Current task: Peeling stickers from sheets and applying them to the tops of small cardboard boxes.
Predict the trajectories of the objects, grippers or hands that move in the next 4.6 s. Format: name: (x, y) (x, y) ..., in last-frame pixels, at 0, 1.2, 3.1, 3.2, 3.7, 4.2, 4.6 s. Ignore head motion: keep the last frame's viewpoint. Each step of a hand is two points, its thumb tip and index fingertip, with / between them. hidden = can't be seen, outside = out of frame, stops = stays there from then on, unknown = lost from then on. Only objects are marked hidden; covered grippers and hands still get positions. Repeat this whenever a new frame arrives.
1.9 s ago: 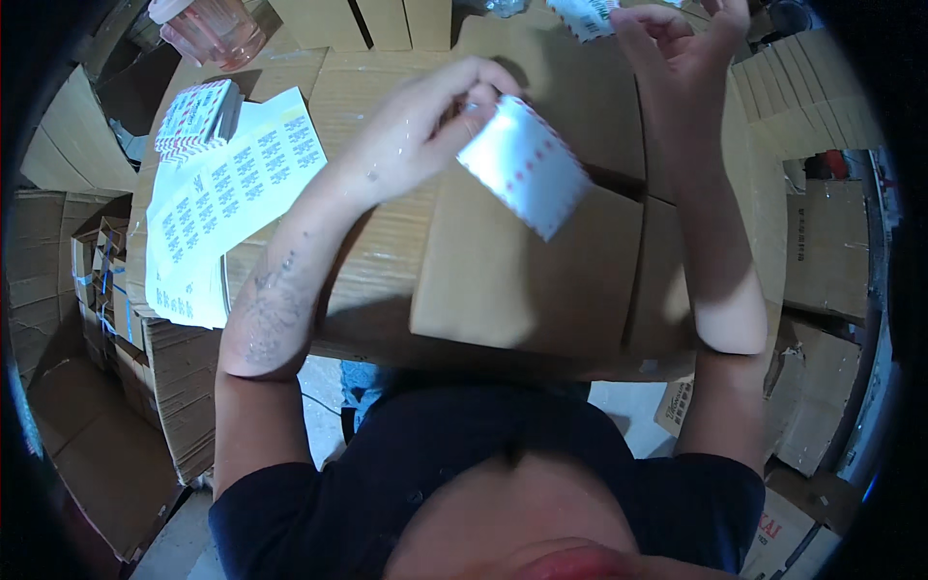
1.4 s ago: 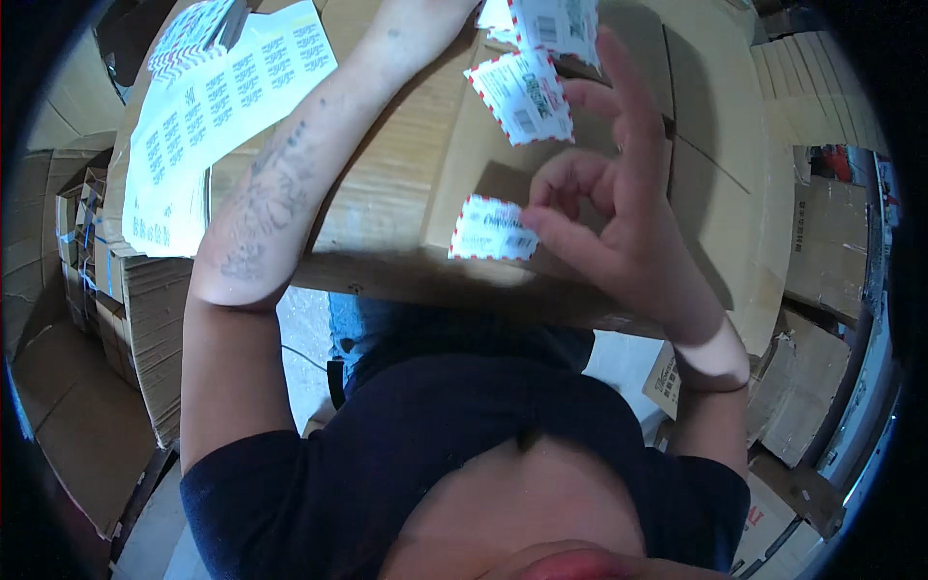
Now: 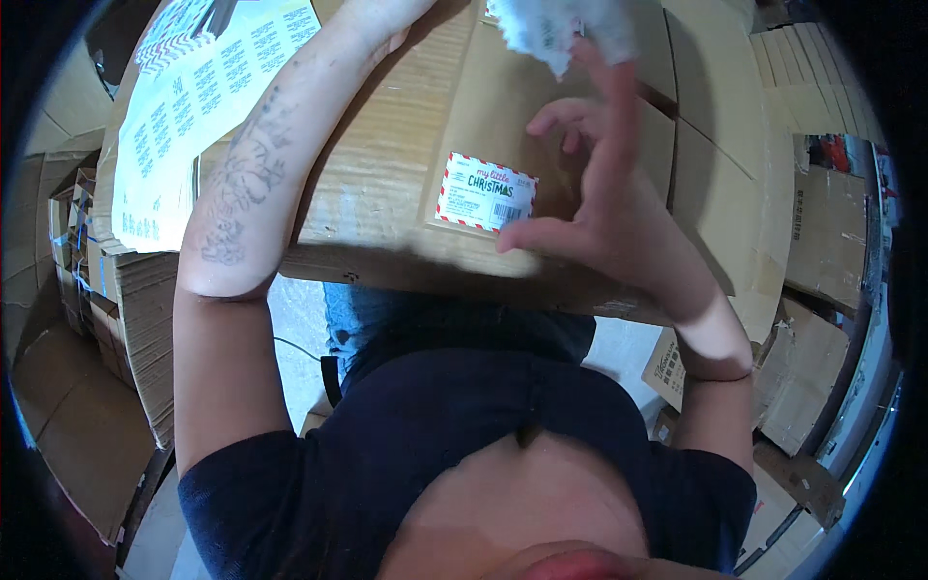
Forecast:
Christmas sticker with striped border: (539, 29) (698, 92) (683, 111) (680, 110) (687, 107) (666, 102) (696, 112)
right hand: (512, 196)/(635, 37) (706, 76)/(724, 26) (698, 99)/(713, 40) (695, 98)/(712, 40) (694, 103)/(733, 34) (681, 75)/(722, 42) (712, 116)/(748, 84)

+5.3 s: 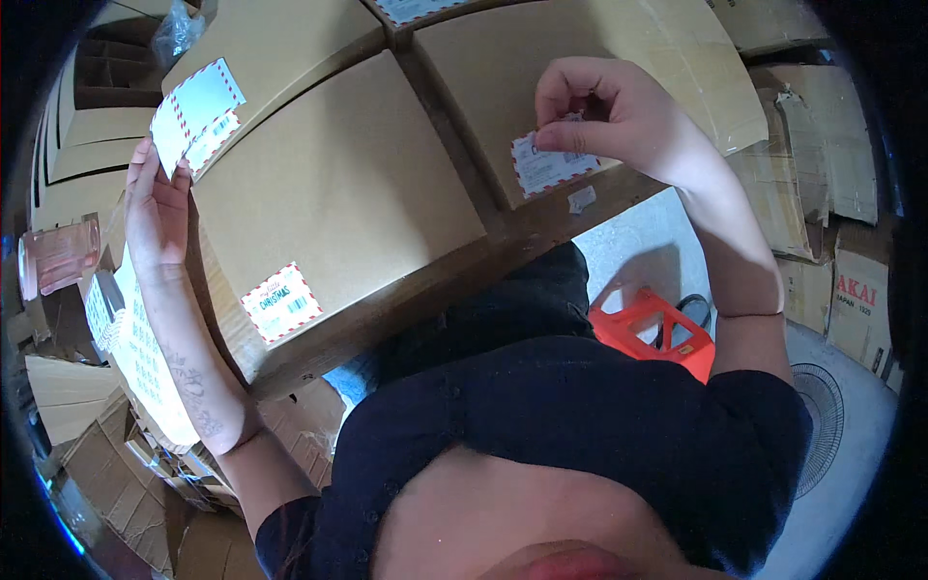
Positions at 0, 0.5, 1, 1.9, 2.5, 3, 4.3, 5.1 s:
Christmas sticker with striped border: (551, 159) (540, 166) (535, 166) (528, 165) (504, 180) stops
sticker backing paper with striped edges: (194, 113) (191, 115) (191, 115) (407, 368) hidden hidden hidden hidden
sheet of small text labels: (138, 341) (138, 341) (138, 341) (138, 341) (138, 341) (138, 341) (156, 320) (171, 184)
left hand: (148, 157)/(151, 139) (144, 160)/(150, 141) (143, 160)/(151, 140) (388, 350)/(391, 340) (521, 234)/(509, 214) (401, 365)/(409, 339) (154, 357)/(128, 347) (117, 165)/(155, 135)
right hand: (541, 149)/(552, 134) (530, 155)/(544, 139) (527, 156)/(540, 134) (498, 116)/(521, 37) (559, 175)/(553, 82) (598, 116)/(568, 67) (343, 334)/(302, 278) (158, 193)/(115, 192)

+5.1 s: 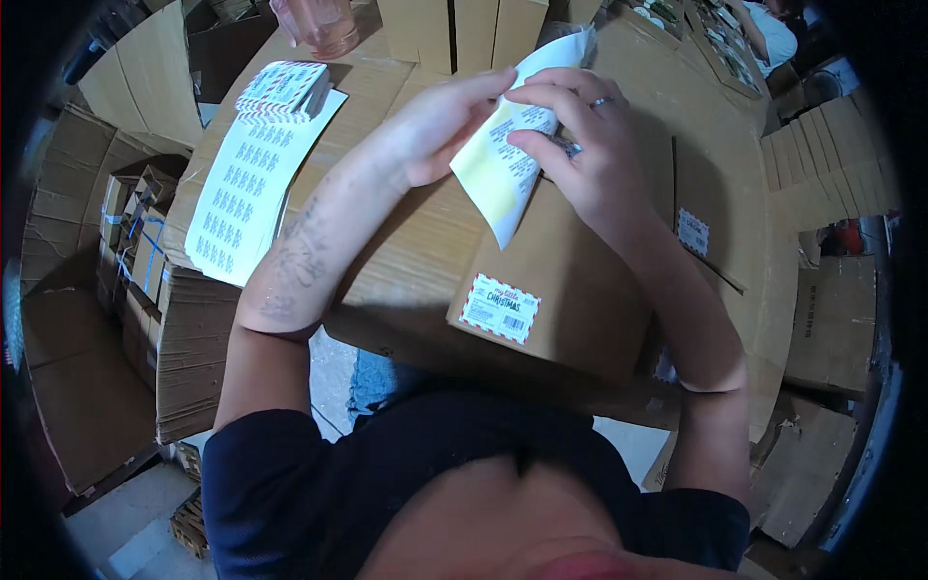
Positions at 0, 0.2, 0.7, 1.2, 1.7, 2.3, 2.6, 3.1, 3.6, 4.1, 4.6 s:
small white text label: hidden hidden hidden hidden (501, 165) (492, 136) (486, 154) (501, 189) (524, 174) hidden hidden
left hand: (508, 72)/(539, 100) (500, 81)/(512, 99) (508, 109)/(524, 101) (498, 103)/(511, 92) (505, 118)/(525, 112) (486, 91)/(512, 102) (490, 104)/(506, 108) (489, 110)/(507, 109) (487, 112)/(502, 109) (486, 114)/(499, 111) (486, 115)/(495, 113)
right hand: (522, 140)/(519, 96) (523, 147)/(512, 114) (533, 155)/(519, 136) (527, 171)/(522, 152) (522, 170)/(518, 150) (527, 162)/(507, 133) (529, 168)/(506, 145) (510, 194)/(496, 180) (512, 186)/(516, 147) (534, 154)/(572, 69) (552, 138)/(574, 69)

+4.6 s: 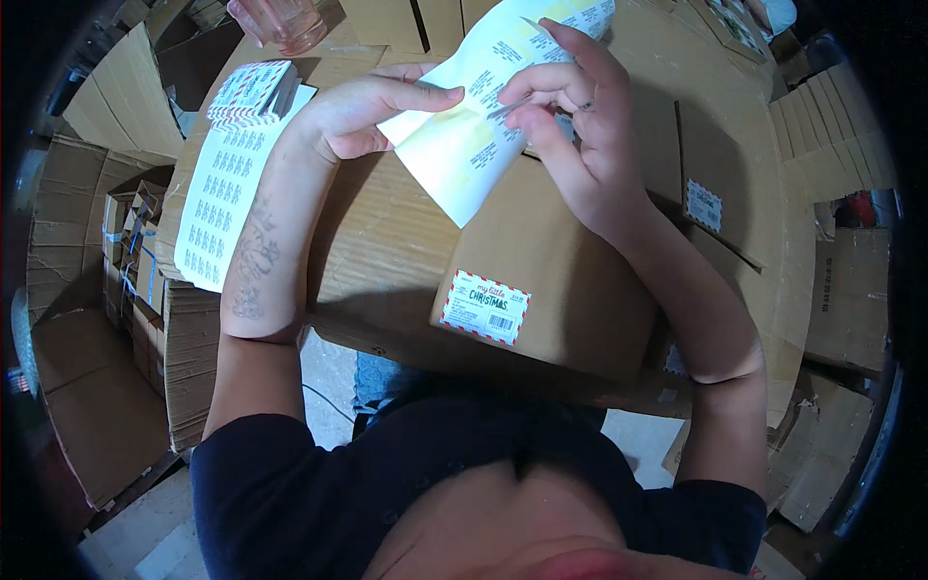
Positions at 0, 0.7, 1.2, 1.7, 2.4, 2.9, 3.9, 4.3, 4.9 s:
sheet of small text labels: (486, 99) (476, 100) (491, 96) (534, 79) (510, 75) (507, 73) (436, 124) stops
small white text label: hidden hidden hidden (425, 201) (439, 211) (442, 180) (613, 113) (583, 128) (582, 130)
small white text label: hidden hidden hidden (448, 104) (475, 105) (495, 107) hidden hidden hidden
small white text label: hidden hidden hidden (448, 70) (467, 118) (500, 81) (605, 49) (581, 65) (580, 72)
small white text label: hidden hidden hidden hidden hidden hidden (646, 138) (613, 150) (608, 151)
left hand: (457, 93)/(472, 89) (458, 93)/(476, 88) (456, 94)/(477, 89) (452, 103)/(477, 100) (458, 71)/(479, 77) (453, 74)/(472, 79) (349, 120)/(348, 91) (330, 111)/(323, 94) (337, 114)/(333, 94)
right hand: (530, 110)/(543, 28) (516, 114)/(566, 36) (519, 124)/(533, 39) (476, 170)/(433, 186) (507, 147)/(450, 205) (483, 159)/(448, 176) (613, 115)/(605, 57) (582, 129)/(582, 71) (583, 127)/(583, 77)

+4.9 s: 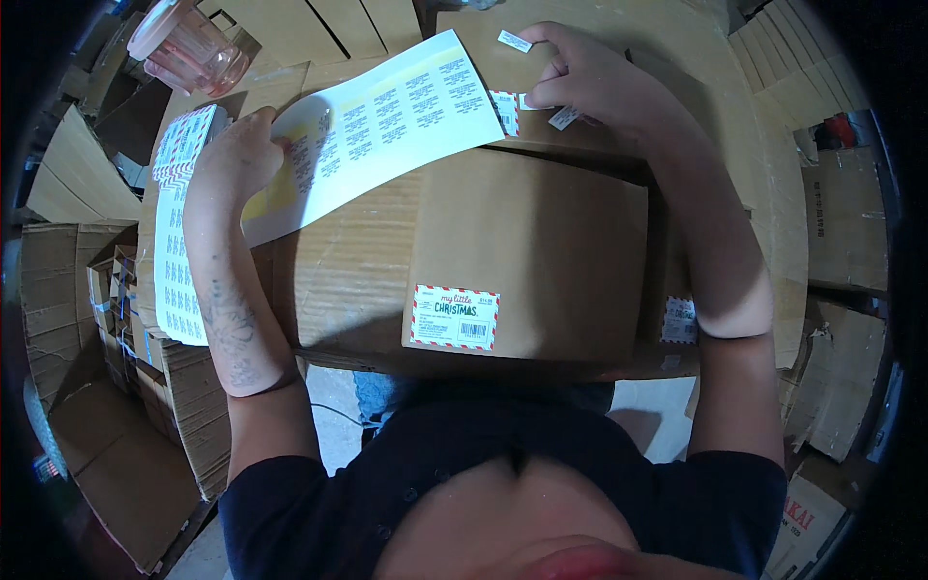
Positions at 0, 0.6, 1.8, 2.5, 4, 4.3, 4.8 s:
sheet of small text labels: (374, 130) (375, 131) (374, 125) (366, 118) (372, 114) (347, 112) (346, 113)
small white text label: (515, 41) (512, 34) hidden (506, 240) (671, 259) (709, 310) (705, 309)
small white text label: (563, 117) (563, 123) (591, 115) (538, 330) (690, 338) hidden hidden
left hand: (276, 142)/(269, 123) (278, 141)/(270, 124) (283, 139)/(275, 122) (284, 127)/(276, 103) (281, 127)/(274, 102) (266, 127)/(259, 97) unknown
right hand: (529, 98)/(520, 44) (522, 96)/(518, 34) (545, 66)/(555, 22) (526, 297)/(516, 244) (652, 285)/(662, 249) (710, 310)/(715, 313) (703, 309)/(712, 313)

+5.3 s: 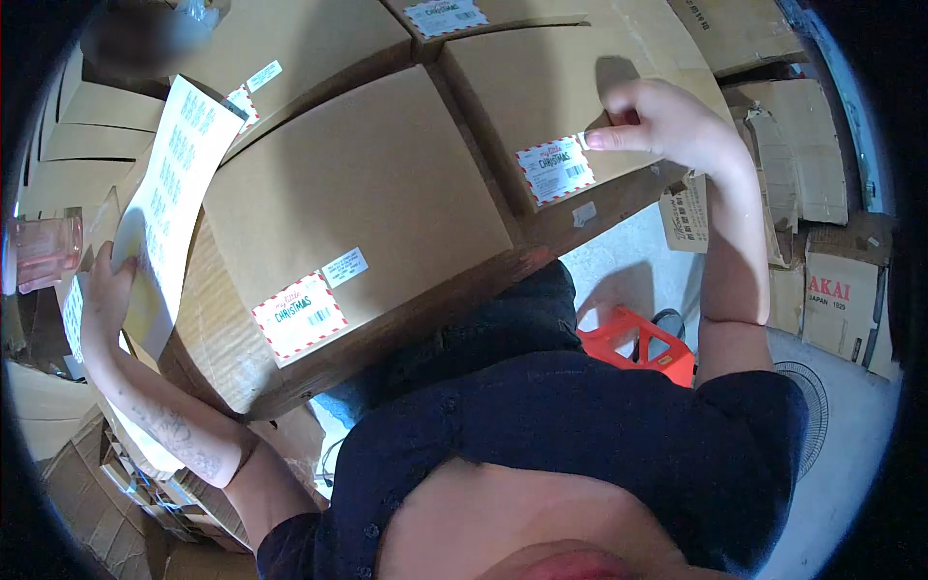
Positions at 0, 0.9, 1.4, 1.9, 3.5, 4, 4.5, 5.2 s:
small cardboard box: (357, 207) (357, 207) (357, 207) (357, 207) outside outside outside (237, 20)
small cardboard box: (534, 104) (534, 104) (534, 104) (534, 104) (549, 39) (513, 22) (527, 16) (258, 97)
small cardboard box: (486, 17) (486, 17) (486, 17) (486, 17) (486, 17) (486, 17) (526, 32) (281, 118)
small cardboard box: (302, 51) (302, 51) (302, 51) (302, 51) (302, 51) (302, 51) (302, 51) (285, 130)
Christmas sticker with striped border: (300, 316) (300, 316) (300, 316) (300, 316) outside outside outside (150, 110)
sheet of small text labels: (171, 200) (193, 208) (196, 204) (181, 238) (163, 311) stops
small white text label: (344, 267) (344, 267) (344, 267) (344, 267) outside outside outside (203, 39)
small white text label: hidden (489, 0) (495, 2) (476, 16) hidden hidden hidden hidden
left hand: (124, 259)/(110, 242) (132, 265)/(122, 247) (133, 262)/(124, 247) (130, 310)/(119, 295) outside outside outside (77, 176)/(148, 119)
right hand: (594, 129)/(636, 121) outside (490, 0)/outside (463, 23)/outside (712, 19)/outside outside outside outside

